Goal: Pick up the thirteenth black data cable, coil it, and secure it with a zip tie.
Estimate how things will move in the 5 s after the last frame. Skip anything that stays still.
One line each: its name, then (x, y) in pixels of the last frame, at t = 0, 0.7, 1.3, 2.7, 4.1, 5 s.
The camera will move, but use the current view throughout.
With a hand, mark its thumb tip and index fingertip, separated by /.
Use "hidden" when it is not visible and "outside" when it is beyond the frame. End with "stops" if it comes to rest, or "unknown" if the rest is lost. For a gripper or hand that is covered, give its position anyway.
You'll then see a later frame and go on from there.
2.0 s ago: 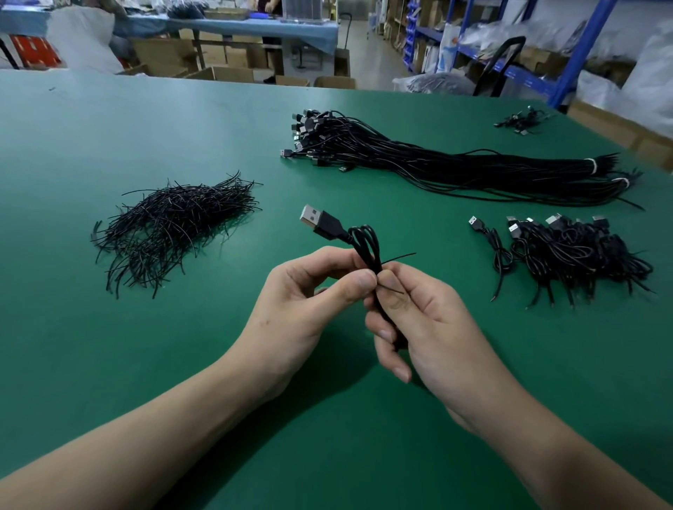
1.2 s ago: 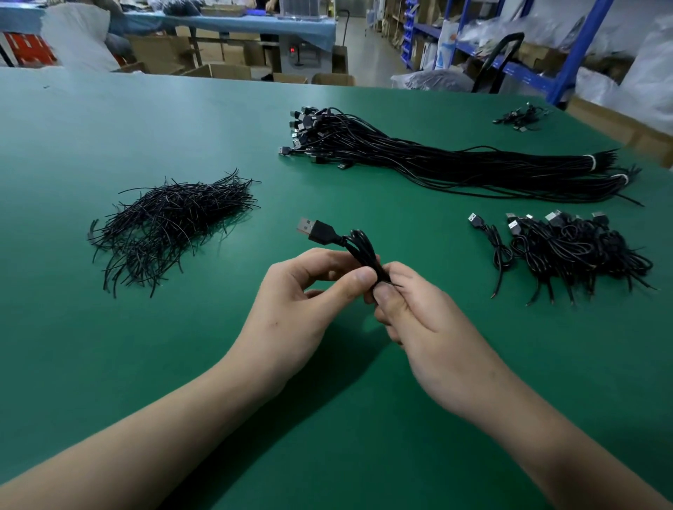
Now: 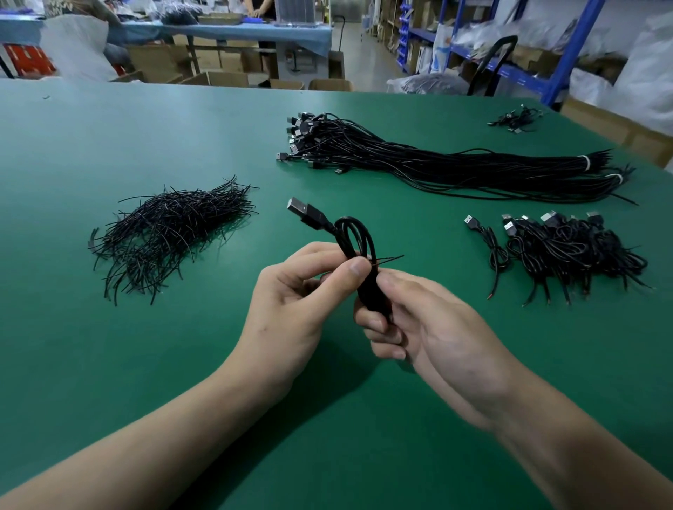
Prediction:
black USB data cable: (367, 271) (365, 275) (357, 275) (374, 284) (373, 285) (385, 286)
thin black twist tie: (384, 261) (388, 278) (378, 276) (388, 282) (378, 282) (395, 278)
left hand: (363, 268)/(372, 278) (365, 275)/(378, 273) (365, 273)/(367, 293) (378, 293)/(383, 292) (366, 272)/(360, 245) (393, 290)/(381, 306)
right hand: (374, 280)/(340, 298) (369, 283)/(340, 292) (383, 272)/(375, 276) (385, 275)/(395, 312) (386, 268)/(399, 306) (399, 265)/(391, 314)

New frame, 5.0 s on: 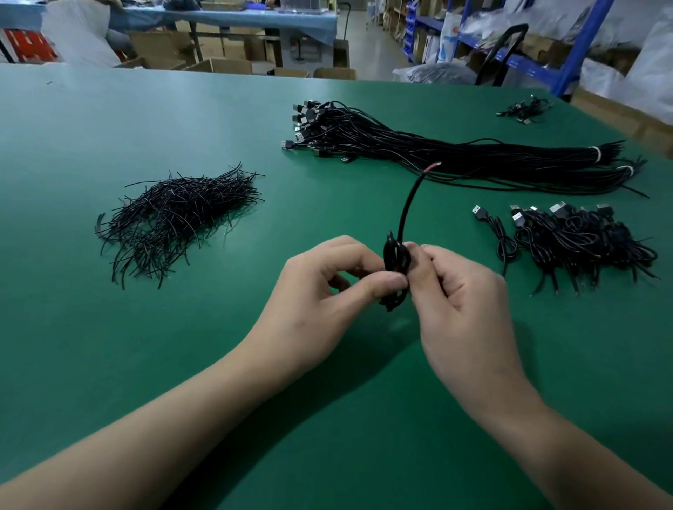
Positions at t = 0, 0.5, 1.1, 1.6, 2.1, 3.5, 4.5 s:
black USB data cable: (395, 271) (395, 291) (395, 276) (387, 282) (394, 272) (392, 282) (413, 245)
thin black twist tie: (406, 263) (397, 266) (404, 267) (388, 268) (404, 265) (395, 273) (423, 246)
left hand: (404, 275)/(390, 290) (395, 266)/(394, 286) (394, 282)/(386, 288) (389, 267)/(386, 291) (397, 278)/(390, 290) (397, 271)/(387, 308) (354, 245)/(380, 275)
right hand: (410, 250)/(401, 299) (405, 250)/(410, 294) (407, 246)/(406, 299) (397, 252)/(395, 294) (402, 246)/(398, 298) (404, 250)/(401, 297) (404, 257)/(425, 266)

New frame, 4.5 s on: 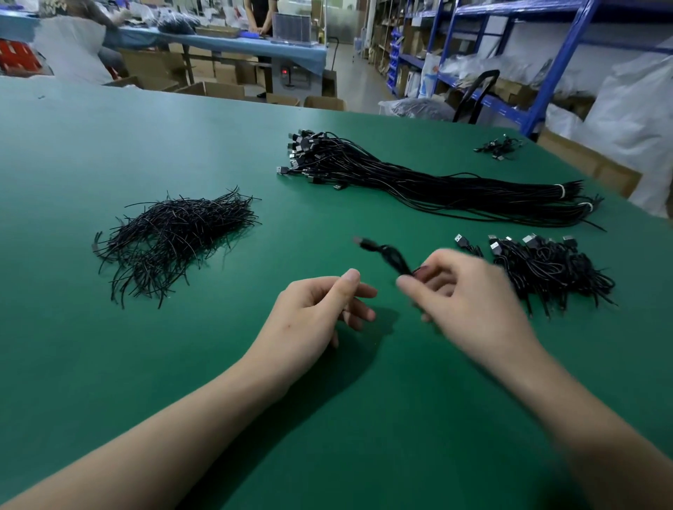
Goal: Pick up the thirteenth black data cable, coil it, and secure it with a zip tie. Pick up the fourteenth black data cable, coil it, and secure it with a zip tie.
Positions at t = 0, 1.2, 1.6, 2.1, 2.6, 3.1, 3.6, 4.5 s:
black USB data cable: hidden hidden hidden (433, 173) (444, 105) (405, 125) (349, 197) (376, 290)
left hand: (353, 270)/(375, 298) (391, 214)/(403, 190) (414, 204)/(413, 198) (432, 169)/(435, 169) (448, 105)/(432, 116) (393, 131)/(410, 143) (347, 157)/(344, 135) (369, 279)/(395, 256)
right hand: (397, 281)/(416, 290) (420, 226)/(440, 205) (412, 231)/(427, 214) (405, 230)/(423, 210) (404, 229)/(422, 210) (378, 250)/(364, 221) (356, 246)/(359, 294) (403, 307)/(435, 352)

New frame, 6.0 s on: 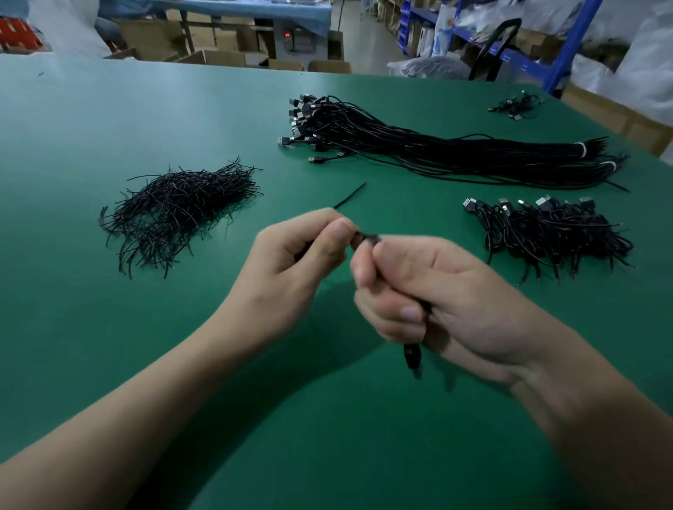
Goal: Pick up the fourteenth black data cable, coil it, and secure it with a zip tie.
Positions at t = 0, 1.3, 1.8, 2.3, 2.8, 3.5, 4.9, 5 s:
black USB data cable: (368, 241) (392, 206) (377, 257) (378, 255) (375, 281) (375, 274) (379, 279) (368, 258)
left hand: (351, 222)/(358, 257) (374, 259)/(379, 286) (366, 264)/(353, 273) (353, 237)/(371, 250) (373, 272)/(366, 269) (367, 263)/(362, 270) (375, 259)/(364, 260) (358, 240)/(345, 243)
right hand: (374, 245)/(361, 283) (416, 181)/(388, 194) (375, 255)/(389, 287) (385, 263)/(386, 300) (372, 283)/(378, 321) (369, 277)/(359, 308) (424, 258)/(412, 244) (476, 207)/(459, 230)

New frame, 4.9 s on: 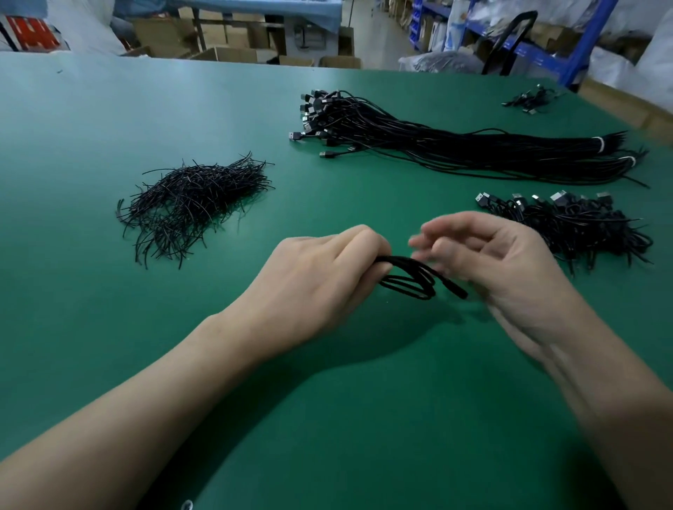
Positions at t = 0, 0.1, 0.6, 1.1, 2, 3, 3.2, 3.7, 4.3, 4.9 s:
black USB data cable: (391, 269) (380, 249) (386, 230) (428, 235) (355, 262) (396, 250) (388, 254) (386, 256) (398, 238) (404, 238)
thin black twist tie: hidden hidden hidden hidden hidden hidden hidden hidden (365, 232) (379, 250)
left hand: (387, 249)/(376, 251) (370, 231)/(357, 234) (370, 228)/(368, 223) (394, 250)/(393, 255) (356, 228)/(373, 253) (246, 196)/(229, 204) (226, 213)/(207, 220) (200, 209)/(200, 218) (346, 225)/(340, 232) (376, 262)/(375, 244)
right hand: (437, 248)/(424, 235) (490, 198)/(472, 221) (417, 190)/(357, 220) (429, 198)/(410, 238) (350, 262)/(330, 274) (391, 236)/(386, 267) (384, 241)/(380, 271) (380, 242)/(379, 275) (395, 225)/(382, 255) (402, 220)/(387, 248)

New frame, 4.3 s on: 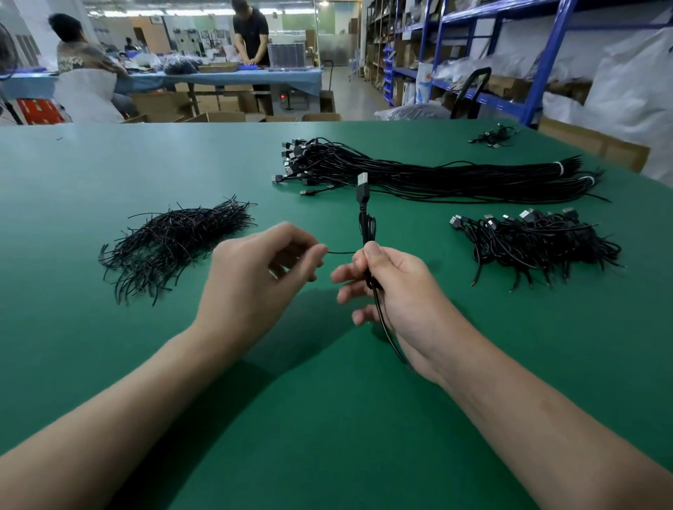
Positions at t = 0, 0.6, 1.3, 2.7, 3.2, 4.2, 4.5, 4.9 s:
black USB data cable: (370, 256) (376, 256) (350, 268) (342, 266) (328, 269) (323, 262) (322, 267) (324, 272)
thin black twist tie: (339, 252) (351, 267) (342, 259) (357, 254) (345, 260) (340, 250) (340, 257) (337, 263)
left hand: (319, 247)/(314, 254) (349, 278)/(347, 262) (332, 254)/(329, 255) (329, 267)/(344, 245) (329, 267)/(340, 247) (335, 255)/(335, 242) (333, 259)/(337, 245) (334, 263)/(335, 253)
right hand: (367, 245)/(356, 273) (374, 239)/(360, 266) (350, 258)/(342, 291) (336, 265)/(327, 294) (327, 265)/(317, 300) (324, 271)/(318, 285) (336, 258)/(352, 273) (339, 265)/(349, 280)

